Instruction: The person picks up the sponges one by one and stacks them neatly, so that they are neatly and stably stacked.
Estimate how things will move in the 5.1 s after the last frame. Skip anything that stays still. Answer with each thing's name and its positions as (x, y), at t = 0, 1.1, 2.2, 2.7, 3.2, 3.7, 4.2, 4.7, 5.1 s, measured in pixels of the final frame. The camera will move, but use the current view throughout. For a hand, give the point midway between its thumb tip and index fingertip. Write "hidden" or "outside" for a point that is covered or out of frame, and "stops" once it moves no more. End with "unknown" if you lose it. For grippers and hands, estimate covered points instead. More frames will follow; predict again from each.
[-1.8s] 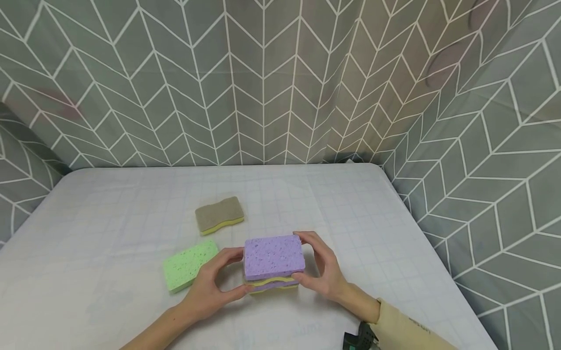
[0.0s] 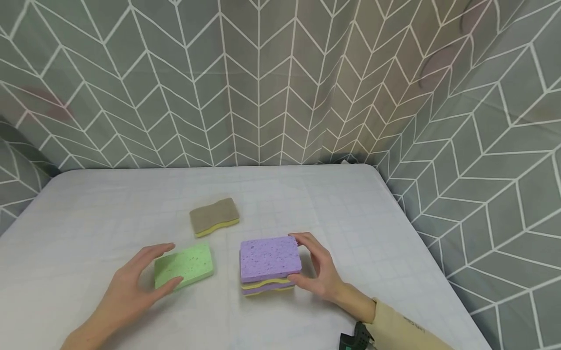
green sponge: (184, 266) (184, 268) (200, 257) (212, 244) (230, 248) (256, 251) (267, 252) stops
left hand: (173, 266) (158, 279) (170, 269) (178, 258) (198, 257) (224, 258) (236, 259) stops

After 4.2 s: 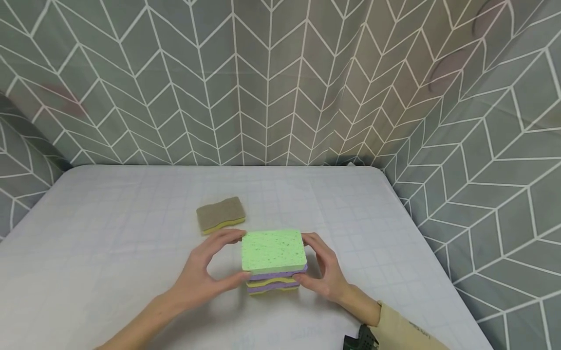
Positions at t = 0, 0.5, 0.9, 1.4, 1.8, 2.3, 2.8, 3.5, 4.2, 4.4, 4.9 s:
brown and yellow scrub sponge: (221, 215) (221, 215) (221, 215) (221, 215) (221, 215) (221, 215) (221, 215) (224, 216) (228, 214) (236, 215) (247, 218)
left hand: (243, 257) (248, 258) (247, 258) (249, 259) (249, 259) (222, 232) (199, 221) (199, 224) (201, 219) (207, 220) (216, 224)

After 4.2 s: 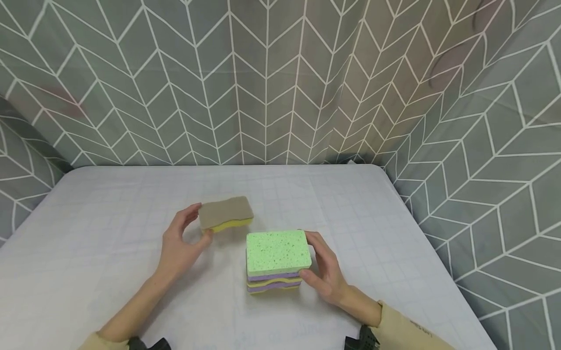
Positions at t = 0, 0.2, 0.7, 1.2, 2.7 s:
brown and yellow scrub sponge: (226, 214) (233, 214) (243, 217) (241, 217) (272, 242)
left hand: (200, 219) (206, 219) (215, 224) (214, 223) (242, 248)

